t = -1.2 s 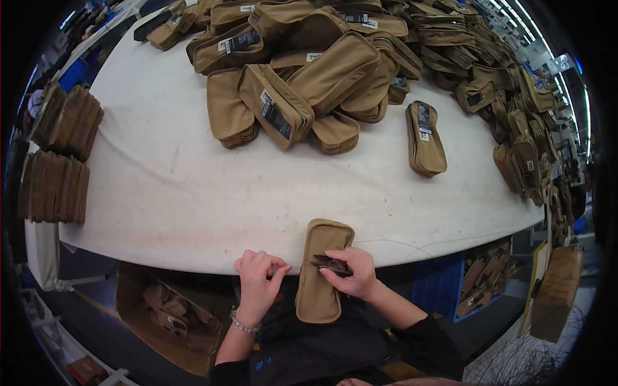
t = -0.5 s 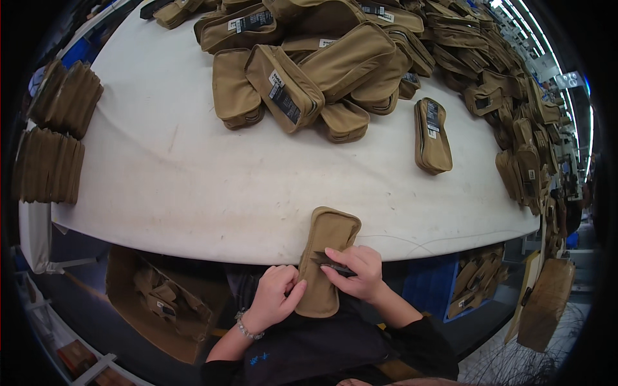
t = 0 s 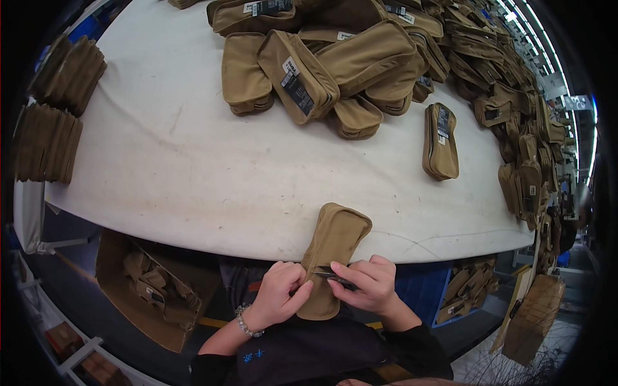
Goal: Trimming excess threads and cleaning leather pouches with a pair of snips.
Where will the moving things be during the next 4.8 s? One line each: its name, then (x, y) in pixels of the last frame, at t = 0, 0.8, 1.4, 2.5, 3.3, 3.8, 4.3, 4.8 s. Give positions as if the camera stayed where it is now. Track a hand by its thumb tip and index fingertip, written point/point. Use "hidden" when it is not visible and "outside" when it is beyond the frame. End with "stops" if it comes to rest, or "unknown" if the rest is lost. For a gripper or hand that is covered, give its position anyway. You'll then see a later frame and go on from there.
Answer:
tan fabric pouch: (330, 259) (332, 259) (330, 260) (333, 256) (335, 256) (335, 253) (324, 248) (325, 246)
black thread snips: (335, 278) (332, 278) (329, 278) (336, 280) (336, 279) (347, 273) (383, 236) (370, 222)
left hand: (311, 284)/(298, 287) (312, 285)/(299, 288) (310, 286)/(298, 288) (308, 281)/(301, 285) (313, 284)/(303, 287) (312, 278)/(303, 281) (296, 264)/(289, 269) (297, 258)/(290, 264)
right hand: (335, 278)/(333, 265) (326, 281)/(329, 265) (322, 281)/(328, 270) (330, 284)/(335, 272) (327, 283)/(332, 271) (337, 277)/(339, 268) (357, 236)/(379, 231) (344, 227)/(369, 223)

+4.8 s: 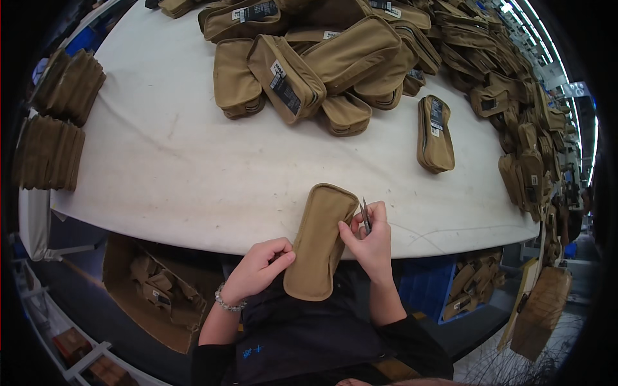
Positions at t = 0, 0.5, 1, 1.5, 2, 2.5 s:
tan fabric pouch: (320, 241) (321, 240) (310, 239) (296, 215) (298, 214) (308, 223)
black thread snips: (365, 217) (370, 208) (374, 214) (383, 211) (383, 209) (399, 199)
left hand: (293, 254)/(287, 261) (294, 253)/(286, 258) (273, 239)/(269, 245) (340, 227)/(345, 212) (339, 222)/(339, 220) (346, 212)/(345, 208)
right hand: (339, 223)/(364, 218) (353, 213)/(368, 209) (348, 224)/(366, 216) (351, 214)/(374, 209) (349, 215)/(376, 208) (386, 199)/(390, 174)

